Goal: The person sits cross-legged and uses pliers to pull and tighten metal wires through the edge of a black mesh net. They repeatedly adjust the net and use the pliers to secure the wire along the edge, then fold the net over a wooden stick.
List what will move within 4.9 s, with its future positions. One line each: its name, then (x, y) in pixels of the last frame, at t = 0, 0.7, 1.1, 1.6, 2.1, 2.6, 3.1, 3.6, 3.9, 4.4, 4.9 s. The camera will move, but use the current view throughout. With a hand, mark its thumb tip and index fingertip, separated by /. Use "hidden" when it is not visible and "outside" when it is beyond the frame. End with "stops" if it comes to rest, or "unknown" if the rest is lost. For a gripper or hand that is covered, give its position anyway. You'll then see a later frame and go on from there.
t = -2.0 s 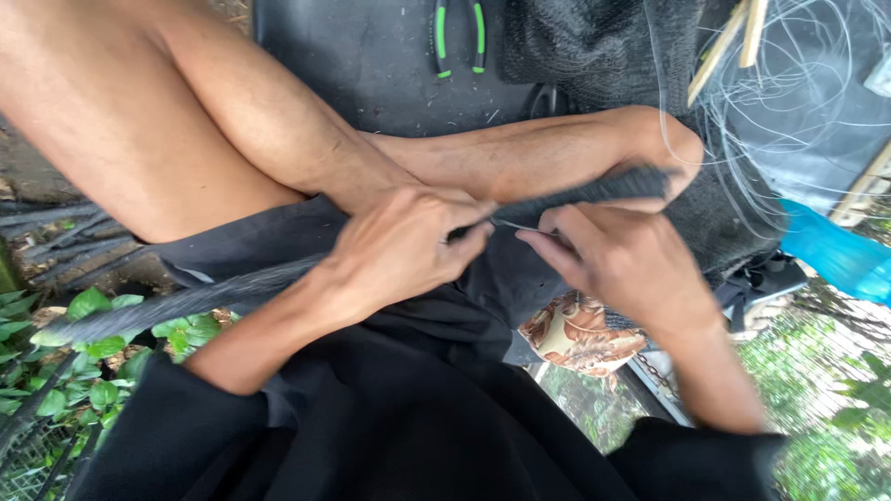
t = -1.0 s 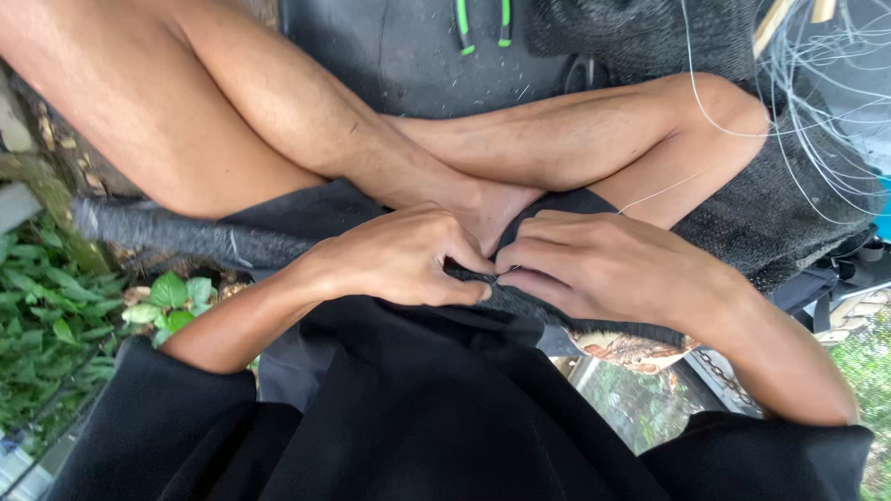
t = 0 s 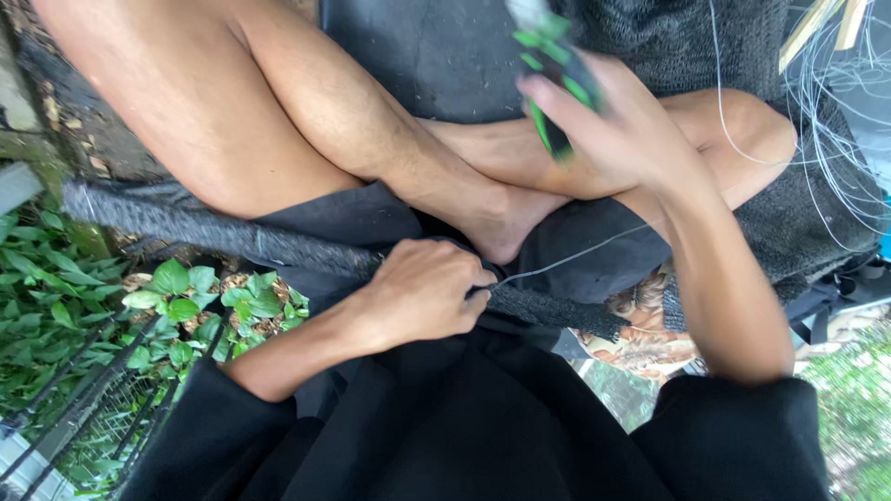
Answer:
rolled black mesh net: (355, 262) (419, 299) (447, 317) (433, 310) (379, 310) (448, 202) (525, 218) (518, 245) (532, 257) (551, 264) (529, 252)
green and black pliers: (554, 70) (567, 312) (540, 319) (535, 318) (619, 251) (849, 402) (585, 262) (601, 266) (615, 281) (625, 284) (604, 280)
thin metal wire piece: (592, 249) (623, 260) (634, 251) (629, 249) (640, 230) hidden hidden hidden hidden hidden hidden
left hand: (484, 295)/(488, 282) (488, 332)/(492, 323) (489, 339)/(488, 327) (496, 339)/(492, 320) (439, 337)/(445, 324) (436, 207)/(439, 174) (489, 242)/(492, 209) (470, 261)/(489, 245) (485, 278)/(509, 262) (499, 324)/(518, 313) (486, 312)/(474, 293)
right hand: (539, 96)/(538, 81) (543, 338)/(535, 297) (511, 360)/(502, 304) (509, 350)/(502, 305) (571, 265)/(566, 247) (628, 277)/(637, 270) (486, 254)/(518, 245) (490, 265)/(524, 252) (493, 283)/(522, 267) (497, 304)/(529, 298) (482, 292)/(501, 276)

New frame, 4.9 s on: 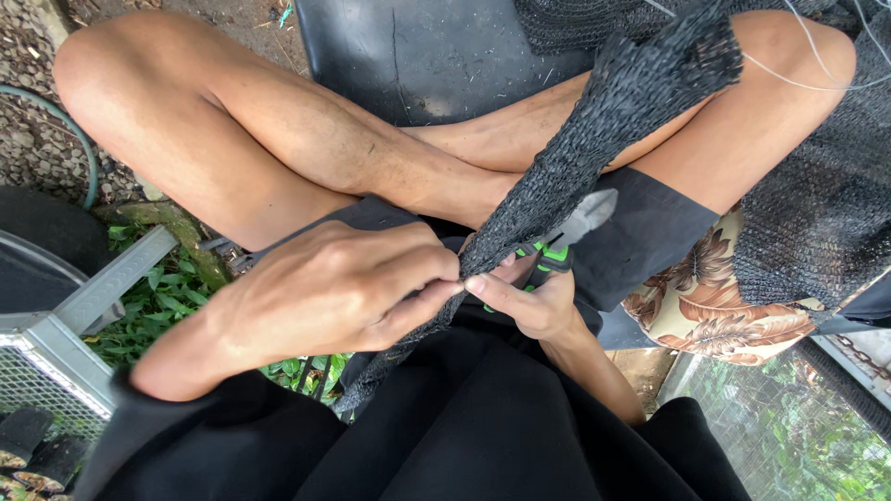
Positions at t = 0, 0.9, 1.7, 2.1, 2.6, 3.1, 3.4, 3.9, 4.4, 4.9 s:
rolled black mesh net: (501, 234) (510, 236) (503, 222) (441, 186) (465, 197) (444, 196) (453, 198) (451, 195) (478, 208) (486, 212)
green and black pliers: (554, 250) (549, 245) (525, 249) (526, 253) (497, 318) (491, 293) (485, 273) (486, 276) (520, 295) (493, 302)
left hand: (445, 299)/(430, 282) (433, 257)/(450, 285) (432, 278)/(460, 277) (423, 234)/(427, 222) (438, 253)/(453, 238) (431, 246)/(435, 235) (443, 248)/(446, 233) (440, 248)/(438, 238) (445, 264)/(443, 268) (450, 274)/(457, 262)
right hand: (475, 281)/(490, 263) (475, 279)/(478, 264) (481, 246)/(481, 225) (513, 277)/(489, 252) (506, 323)/(464, 363) (467, 313)/(452, 276) (460, 281)/(474, 247) (465, 309)/(472, 293) (516, 316)/(518, 274) (494, 330)/(480, 270)

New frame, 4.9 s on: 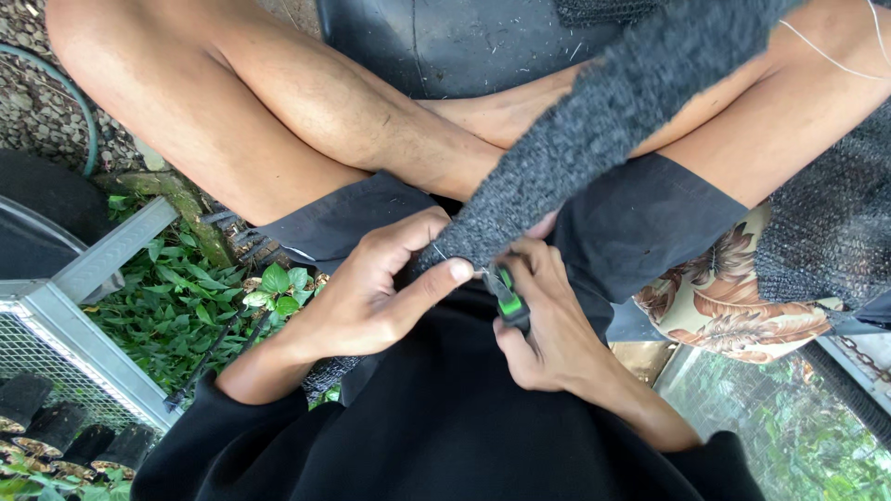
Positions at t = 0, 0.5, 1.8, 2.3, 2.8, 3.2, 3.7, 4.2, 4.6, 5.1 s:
rolled black mesh net: (508, 206) (485, 186) (504, 211) (468, 194) (479, 193) (468, 190) (467, 186) (432, 284) (495, 271) (504, 213)
green and black pliers: (507, 296) (502, 288) (518, 316) (517, 275) (502, 266) (501, 256) (493, 278) (540, 343) (530, 344) (522, 342)
left hand: (467, 269)/(474, 257) (461, 250)/(458, 240) (472, 260)/(466, 242) (439, 251)/(466, 233) (462, 246)/(482, 235) (456, 238)/(477, 223) (453, 244)/(460, 227) (452, 322)/(441, 286) (469, 304)/(472, 293) (449, 259)/(464, 261)
right hand: (506, 325)/(495, 264) (505, 319)/(486, 249) (507, 357)/(493, 334) (486, 293)/(498, 234) (477, 267)/(509, 219) (480, 262)/(518, 212) (467, 281)/(485, 260) (554, 425)/(532, 377) (516, 376)/(481, 339) (518, 374)/(496, 368)

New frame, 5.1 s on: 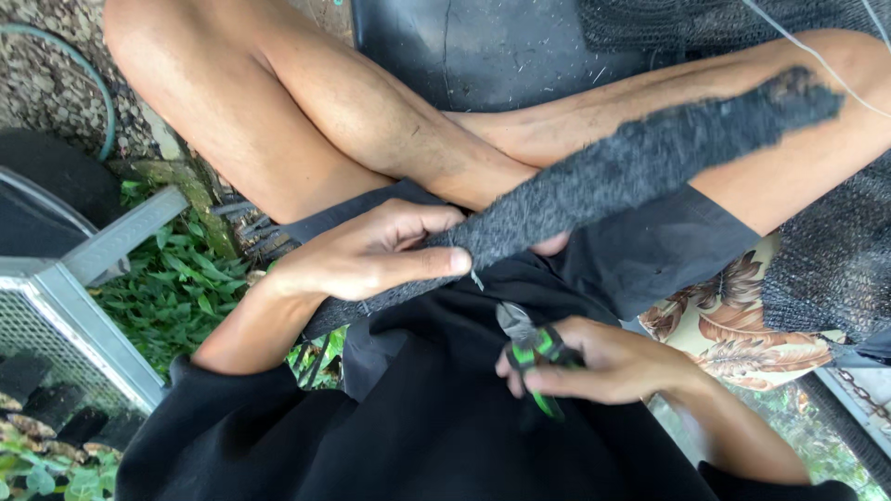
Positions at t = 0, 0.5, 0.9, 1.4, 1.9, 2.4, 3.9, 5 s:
rolled black mesh net: (522, 220) (542, 210) (548, 219) (557, 225) (547, 216) (514, 270) (493, 197) (503, 222)
green and black pliers: (530, 351) (524, 334) (517, 326) (519, 327) (521, 306) (533, 340) (518, 259) (516, 308)
left hand: (466, 262)/(479, 265) (489, 257)/(523, 256) (492, 267)/(510, 277) (498, 270)/(518, 286) (497, 274)/(518, 256) (475, 294)/(473, 259) (474, 223)/(498, 241) (461, 262)/(459, 237)
right hand: (526, 382)/(503, 375) (524, 356)/(480, 350) (514, 348)/(483, 361) (510, 350)/(490, 359) (497, 329)/(510, 278) (544, 359)/(514, 390) (492, 265)/(529, 228) (520, 355)/(512, 316)

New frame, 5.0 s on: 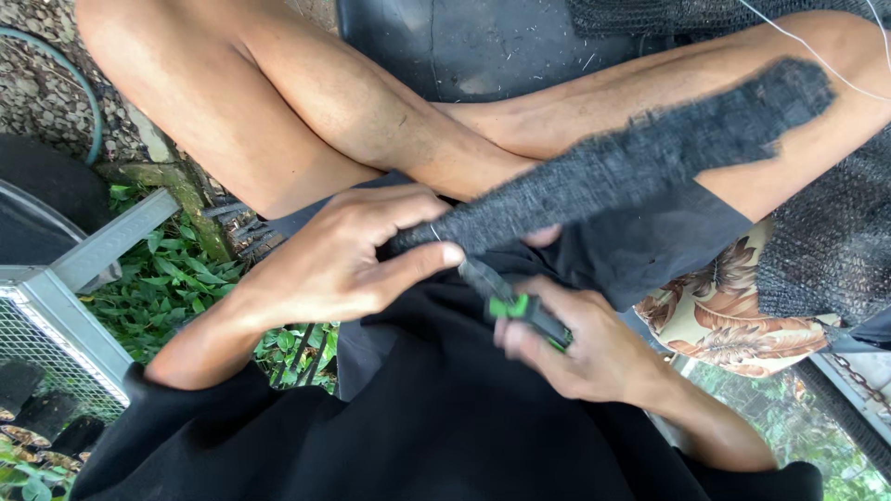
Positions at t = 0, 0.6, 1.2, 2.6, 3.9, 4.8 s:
rolled black mesh net: (501, 218) (513, 210) (509, 213) (525, 218) (489, 195) (469, 186)
green and black pliers: (515, 306) (513, 310) (520, 294) (537, 333) (509, 250) (682, 195)
left hand: (459, 260)/(457, 234) (476, 258)/(475, 236) (480, 251)/(478, 227) (485, 258)/(484, 240) (479, 218)/(497, 214) (455, 209)/(473, 217)
right hand: (520, 354)/(512, 314) (501, 348)/(491, 347) (512, 335)/(509, 291) (555, 365)/(522, 384) (481, 254)/(523, 210) (702, 210)/(628, 145)

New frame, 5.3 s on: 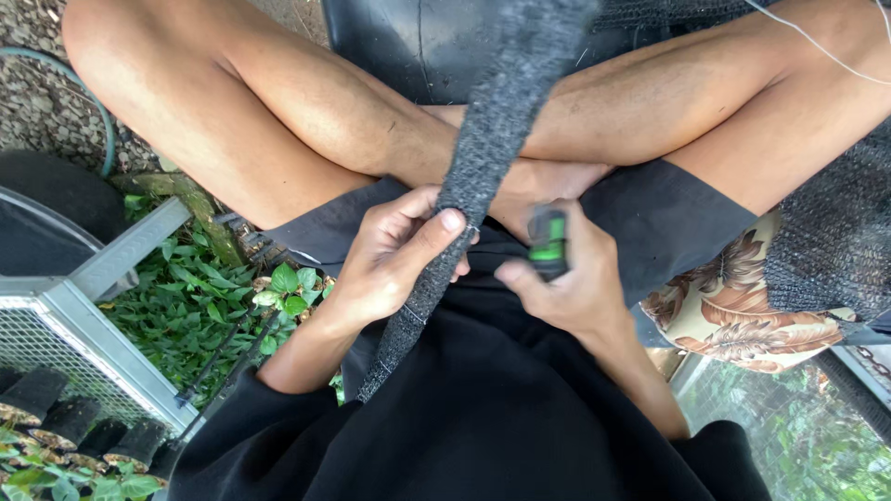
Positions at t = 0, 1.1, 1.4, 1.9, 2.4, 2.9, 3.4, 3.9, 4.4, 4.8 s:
rolled black mesh net: (469, 188) (500, 210) (475, 191) (407, 147) (498, 175) (534, 225) (532, 247) (536, 264) (517, 257) (518, 254)
green and black pliers: (548, 239) (523, 261) (557, 293) (506, 79) outside stops
left hand: (455, 219)/(476, 214) (486, 244)/(498, 239) (465, 229)/(480, 233) (402, 159)/(422, 139) (489, 199)/(496, 153) (602, 211)/(588, 166) (683, 194)/(637, 182) (676, 155)/(647, 148) (583, 267)/(601, 220) (578, 260)/(589, 200)
right hand: (497, 261)/(536, 225) (480, 269)/(525, 232) (491, 270)/(537, 234) (483, 107)/(515, 110) (524, 165)/(509, 118) (624, 202)/(624, 154) (635, 220)/(627, 161) (617, 240)/(633, 178) (605, 209)/(621, 179) (585, 233)/(600, 197)

